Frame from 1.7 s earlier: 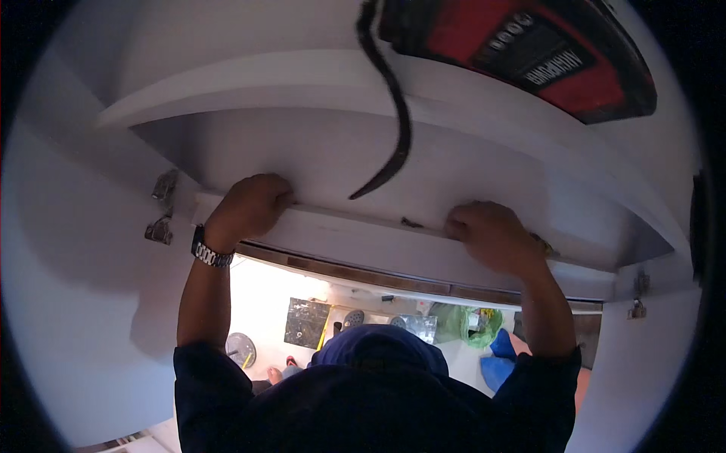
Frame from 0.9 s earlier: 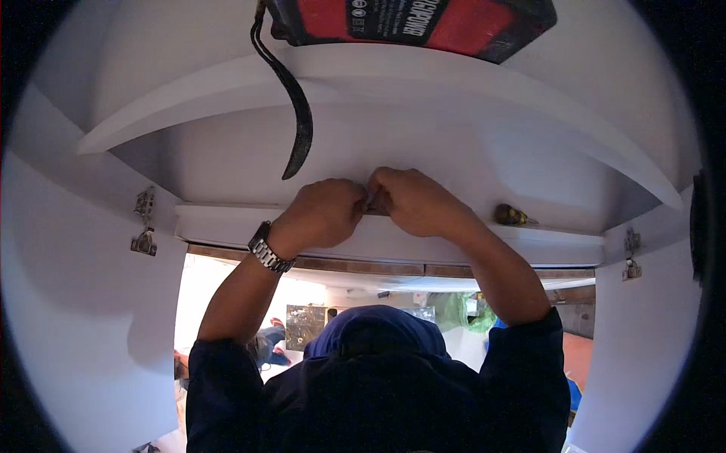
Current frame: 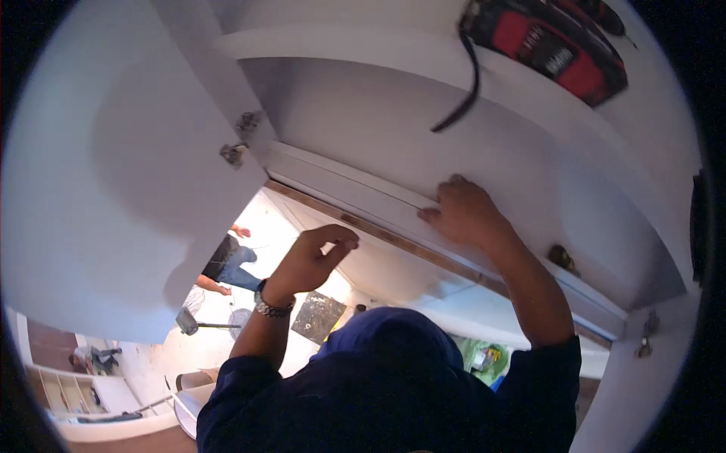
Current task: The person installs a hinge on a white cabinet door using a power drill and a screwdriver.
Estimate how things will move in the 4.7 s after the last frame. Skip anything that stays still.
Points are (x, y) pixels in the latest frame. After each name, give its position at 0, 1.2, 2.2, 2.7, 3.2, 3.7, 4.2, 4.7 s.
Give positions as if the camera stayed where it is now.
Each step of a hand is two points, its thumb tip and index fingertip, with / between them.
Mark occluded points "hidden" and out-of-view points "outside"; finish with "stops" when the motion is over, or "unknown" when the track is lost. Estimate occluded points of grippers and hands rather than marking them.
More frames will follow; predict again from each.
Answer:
bunch of small screws: hidden (461, 213) (508, 188) (528, 217) (536, 224) (509, 225) hidden hidden
left hand: (350, 242)/(355, 238) (462, 221)/(461, 209) (508, 188)/(498, 182) (467, 242)/(462, 216) (465, 231)/(464, 215) (488, 198)/(489, 190) (438, 212)/(441, 194) (427, 211)/(427, 196)
right hand: (424, 210)/(447, 200) (472, 222)/(476, 213) (518, 187)/(513, 177) (544, 199)/(533, 195) (552, 207)/(543, 204) (530, 204)/(515, 202) (561, 226)/(550, 217) (473, 294)/(456, 295)

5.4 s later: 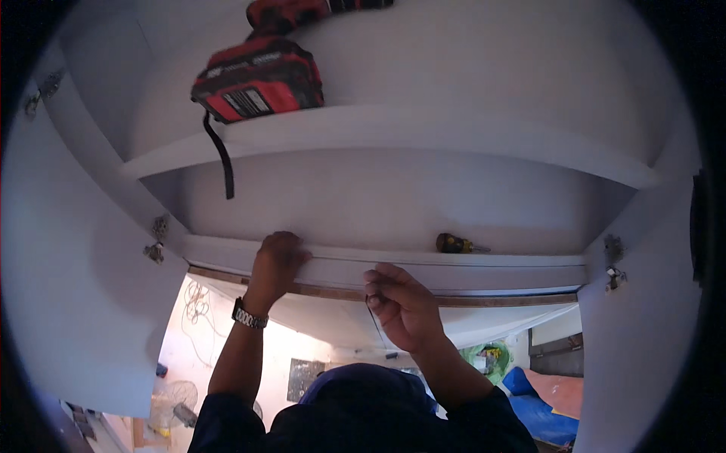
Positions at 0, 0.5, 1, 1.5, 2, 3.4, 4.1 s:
red and black cordless drill: (267, 54) (267, 54) (267, 54) (297, 37) (276, 8) (432, 321) (448, 312)
left hand: (302, 253)/(299, 242) (183, 193)/(187, 179) (209, 47)/(210, 38) (319, 20)/(324, 19) outside (432, 343)/(439, 340) (451, 328)/(459, 326)
right hand: (386, 280)/(381, 265) (445, 268)/(443, 255) (471, 308)/(470, 300) (492, 339)/(487, 334) (496, 358)/(495, 355) (565, 307)/(555, 307) (569, 285)/(553, 284)

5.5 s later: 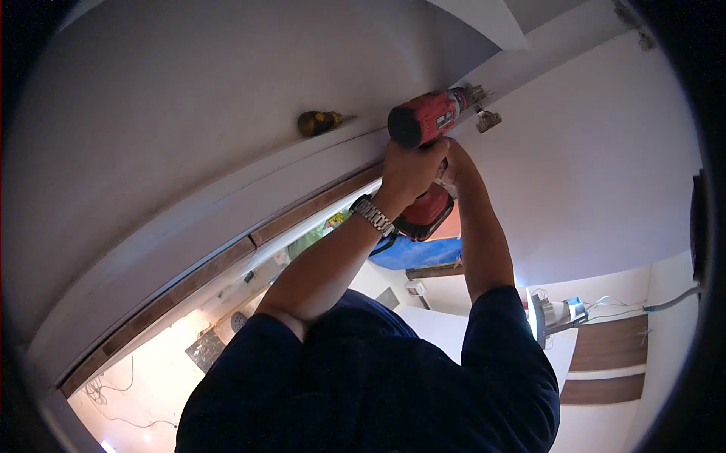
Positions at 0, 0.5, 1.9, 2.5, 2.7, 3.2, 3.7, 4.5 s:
red and black cordless drill: (422, 147) (426, 136) (426, 129) (423, 126) (427, 128) (424, 123) (383, 212) (373, 279)
left hand: (445, 142)/(438, 136) (447, 133)/(442, 135) (446, 135)/(440, 138) (445, 131)/(440, 134) (448, 133)/(444, 137) (441, 125)/(438, 123) (404, 227)/(405, 215) (389, 294)/(383, 262)
right hand: (429, 133)/(439, 144) (426, 133)/(431, 145) (422, 132)/(422, 145) (419, 134)/(422, 149) (414, 134)/(415, 145) (416, 134)/(423, 146) (422, 207)/(416, 204) (464, 220)/(458, 213)

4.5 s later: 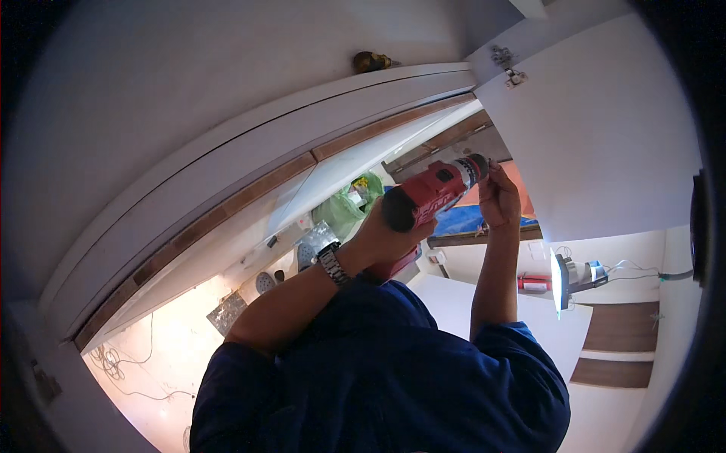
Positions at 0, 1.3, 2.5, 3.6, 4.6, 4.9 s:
red and black cordless drill: (417, 210) (411, 214) (399, 208) (627, 52) hidden hidden
left hand: (434, 223)/(426, 195) (425, 232)/(425, 199) (419, 216)/(418, 199) (644, 76)/(633, 62) unknown
right hand: (496, 166)/(491, 159) (487, 170)/(486, 166) (491, 143)/(483, 138) (453, 68)/(460, 66) (416, 54)/(423, 72) (417, 54)/(423, 73)

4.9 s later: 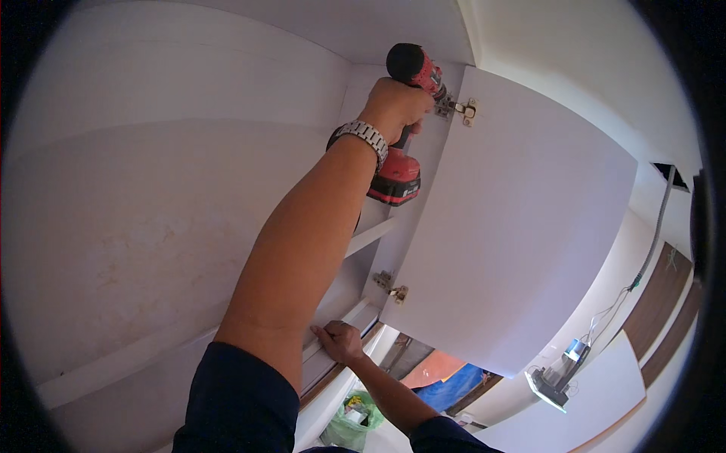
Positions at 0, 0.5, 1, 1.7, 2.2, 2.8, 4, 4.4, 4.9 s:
red and black cordless drill: (406, 118) (405, 117) (404, 108) (389, 110) (386, 109) (389, 109) (382, 128) (280, 337) outside
left hand: (430, 104)/(426, 106) (429, 103)/(425, 107) (428, 98)/(424, 101) (427, 95)/(416, 99) (424, 86)/(417, 91) (422, 95)/(419, 95) (443, 82)/(437, 85) (276, 193)/(270, 186) outside
right hand: (316, 326)/(329, 335) (315, 327)/(328, 335) (313, 326)/(325, 334) (311, 328)/(324, 338) (310, 330)/(324, 338) (307, 333)/(324, 338) (310, 327)/(323, 334) (318, 325)/(325, 329) (301, 358)/(306, 363)

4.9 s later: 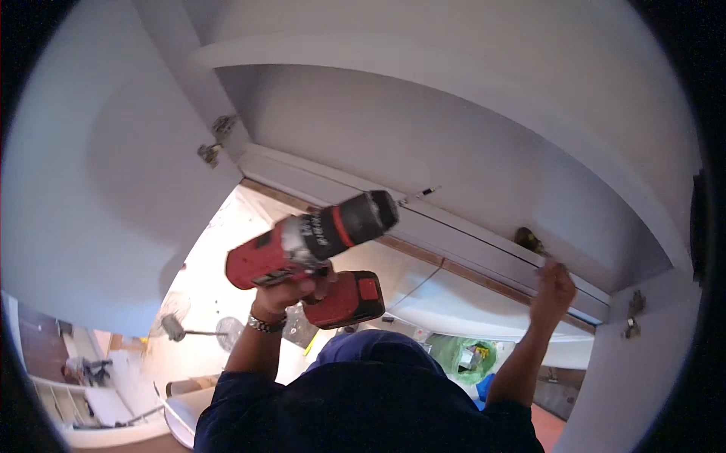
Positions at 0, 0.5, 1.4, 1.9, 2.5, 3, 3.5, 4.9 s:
red and black cordless drill: (309, 258) (270, 289) (244, 249) (254, 241) (251, 242) (332, 170) (421, 195) (485, 15)
bunch of small screws: hidden hidden hidden hidden (440, 239) (455, 243) stops
left hand: (311, 283)/(324, 263) (276, 302)/(275, 281) (231, 269)/(252, 239) (237, 258)/(260, 236) (246, 263)/(266, 236) (327, 197)/(327, 159) (413, 219)/(428, 183) outside
right hand: (541, 262)/(538, 270) (429, 229)/(428, 233) (462, 205)/(459, 202) (453, 243)/(451, 237) (449, 244)/(446, 233) (503, 239)/(511, 221) (517, 263)/(546, 196) unknown

